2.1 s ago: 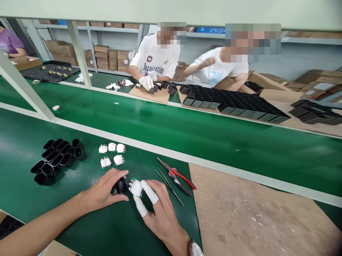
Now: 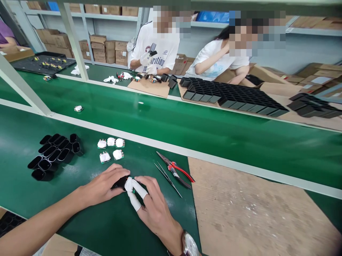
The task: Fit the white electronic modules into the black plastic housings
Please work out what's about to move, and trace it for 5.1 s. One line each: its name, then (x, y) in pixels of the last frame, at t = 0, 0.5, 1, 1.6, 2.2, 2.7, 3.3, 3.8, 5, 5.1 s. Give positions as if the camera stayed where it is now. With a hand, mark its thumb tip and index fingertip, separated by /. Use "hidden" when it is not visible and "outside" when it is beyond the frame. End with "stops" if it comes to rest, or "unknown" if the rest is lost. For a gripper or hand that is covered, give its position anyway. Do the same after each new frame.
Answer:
black plastic housing: (121, 183) (124, 179) (123, 179) (116, 178) (120, 179) (119, 180) (133, 201) (150, 219) (108, 195) (106, 193)
white electronic module: (129, 185) (133, 180) (132, 180) (122, 180) (126, 180) (126, 178) (133, 198) (151, 215) (110, 193) (109, 191)
white electronic module: (79, 108) (79, 108) (79, 108) (79, 108) (79, 108) (79, 108) (79, 108) (136, 123) (132, 156) (132, 156)
metal tweezers: (169, 180) (169, 180) (169, 180) (169, 180) (169, 180) (169, 180) (169, 180) (169, 180) (145, 188) (147, 187)
left hand: (123, 187)/(132, 173) (124, 187)/(132, 172) (124, 186)/(132, 172) (123, 186)/(132, 172) (124, 188)/(132, 174) (125, 191)/(133, 176) (121, 174)/(133, 170) (139, 127)/(139, 121) (126, 191)/(131, 174) (125, 191)/(132, 174)
right hand: (136, 191)/(131, 189) (137, 191)/(133, 185) (137, 190)/(134, 188) (137, 192)/(134, 188) (137, 192)/(133, 189) (135, 195)/(132, 185) (133, 190)/(126, 183) (132, 190)/(127, 185) (151, 192)/(145, 195) (153, 194)/(147, 200)

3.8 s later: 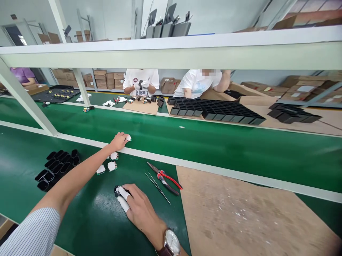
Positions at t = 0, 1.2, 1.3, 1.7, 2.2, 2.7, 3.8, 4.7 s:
black plastic housing: (117, 191) (95, 182) (94, 181) (94, 180) (93, 180) (110, 181) (105, 135) (105, 135)
white electronic module: (118, 190) (96, 181) (95, 180) (96, 179) (95, 179) (111, 180) (106, 134) (106, 134)
black plastic housing: (76, 161) (76, 161) (76, 161) (76, 161) (76, 161) (76, 161) (76, 161) (115, 181)
white electronic module: (128, 138) (124, 167) (124, 167) (124, 167) (124, 167) (124, 167) (124, 167) (127, 181)
metal tweezers: (158, 188) (134, 195) (135, 194) (132, 193) (140, 184) (141, 180) (144, 176) (145, 179)
left hand: (131, 141)/(132, 136) (118, 200)/(123, 182) (118, 199)/(123, 183) (118, 199)/(123, 183) (118, 199)/(121, 192) (116, 198)/(120, 199) (93, 144)/(90, 140) (116, 190)/(122, 172)
right hand: (123, 198)/(118, 192) (139, 198)/(134, 201) (140, 198)/(136, 205) (136, 198)/(131, 206) (143, 186)/(138, 186) (141, 181)/(139, 174) (141, 180)/(138, 173) (132, 185)/(127, 177)

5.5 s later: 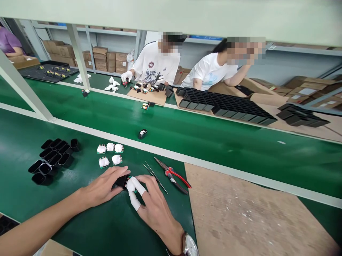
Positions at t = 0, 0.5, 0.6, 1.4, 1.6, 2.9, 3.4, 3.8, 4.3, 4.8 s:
black plastic housing: (122, 181) (122, 184) (120, 186) (123, 182) (121, 182) (128, 182) (129, 176) (121, 133) (117, 131) (117, 131)
white electronic module: (131, 184) (129, 186) (127, 184) (124, 181) (124, 181) (129, 181) (124, 151) (122, 131) (117, 128) (117, 128)
black plastic housing: (75, 145) (75, 145) (75, 145) (75, 145) (75, 145) (75, 145) (75, 145) (75, 145) (75, 145) (94, 148)
metal tweezers: (156, 178) (156, 178) (156, 178) (147, 175) (140, 185) (148, 178) (148, 177) (153, 175) (153, 177) (154, 180)
left hand: (120, 186)/(129, 167) (122, 189)/(131, 170) (123, 191)/(130, 169) (123, 187)/(126, 171) (123, 188)/(127, 171) (120, 188)/(127, 185) (121, 169)/(118, 173) (118, 134)/(114, 133) (89, 132)/(88, 123) (97, 155)/(101, 143)
right hand: (136, 189)/(131, 183) (133, 192)/(129, 183) (133, 193)/(130, 183) (153, 180)/(146, 175) (147, 190)/(141, 193) (147, 179)/(142, 172) (151, 180)/(143, 171) (156, 179)/(147, 172) (146, 177)/(141, 170) (118, 172)/(115, 166)

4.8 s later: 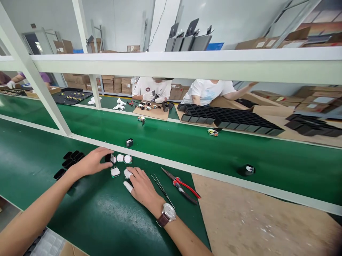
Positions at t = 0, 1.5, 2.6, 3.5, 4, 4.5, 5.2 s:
black plastic housing: (108, 158) (131, 192) (133, 192) (136, 193) (135, 193) (135, 193) (136, 197)
white electronic module: (128, 173) (142, 192) (140, 193) (137, 192) (136, 192) (136, 192) (137, 195)
metal tweezers: (163, 190) (163, 190) (163, 190) (150, 190) (147, 193) (152, 194) (154, 197)
left hand: (110, 164)/(113, 154) (131, 200)/(140, 181) (133, 200)/(140, 181) (133, 197)/(136, 189) (133, 198)/(136, 190) (134, 198)/(140, 193) (139, 206)/(142, 186)
right hand: (129, 181)/(126, 175) (147, 200)/(146, 185) (144, 202)/(141, 188) (158, 195)/(151, 190) (156, 198)/(149, 200) (161, 197)/(154, 198) (165, 208)/(159, 213)

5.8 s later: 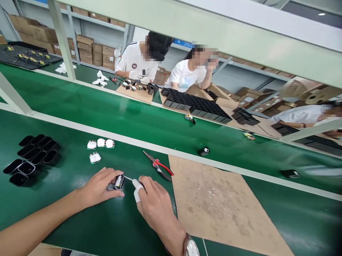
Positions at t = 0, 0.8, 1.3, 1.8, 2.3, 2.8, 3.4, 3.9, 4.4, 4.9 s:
black plastic housing: (118, 183) (120, 181) (127, 180) (139, 172) (104, 121) (135, 128) stops
white electronic module: (119, 181) (122, 180) (129, 179) (117, 148) (105, 119) (135, 126) stops
black plastic housing: (51, 157) (51, 157) (51, 157) (51, 157) (49, 157) (46, 156) (104, 170) (110, 167) (114, 174) (114, 175)
white electronic module: (95, 158) (95, 158) (95, 158) (95, 158) (95, 158) (95, 159) (120, 178) (123, 178) stops
metal tweezers: (136, 182) (140, 177) (132, 163) (134, 163) (136, 165) (137, 168) stops
left hand: (124, 193)/(123, 175) (116, 185)/(122, 181) (113, 185)/(123, 183) (117, 162)/(113, 163) (95, 120)/(91, 119) (56, 162)/(49, 160) (106, 176)/(112, 163) (109, 174)/(115, 156) (113, 181)/(119, 160) (112, 181)/(122, 163)
right hand: (146, 190)/(139, 197) (147, 178)/(141, 177) (133, 170)/(131, 165) (134, 169)/(133, 161) (138, 168)/(135, 161) (97, 168)/(99, 162) (127, 181)/(120, 170) (128, 180)/(124, 171) (129, 183)/(130, 171) (128, 183)/(127, 169)

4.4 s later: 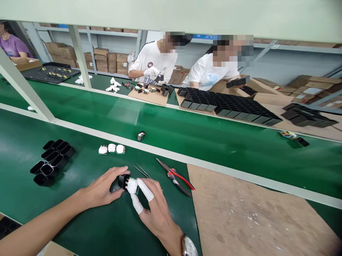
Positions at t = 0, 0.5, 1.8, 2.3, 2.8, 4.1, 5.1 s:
black plastic housing: (122, 182) (122, 183) (121, 185) (121, 186) (119, 186) (126, 188) (126, 188)
white electronic module: (131, 186) (130, 186) (123, 183) (123, 184) (125, 183) (132, 189) (126, 185)
left hand: (122, 188)/(128, 167) (121, 189)/(130, 170) (121, 191)/(126, 172) (123, 190)/(126, 176) (123, 190)/(128, 174) (126, 197)/(129, 173) (115, 146)/(117, 138)
right hand: (138, 194)/(137, 180) (137, 193)/(134, 178) (128, 196)/(126, 184) (131, 194)/(125, 182) (137, 193)/(130, 185) (133, 185)/(130, 181) (132, 193)/(127, 181)

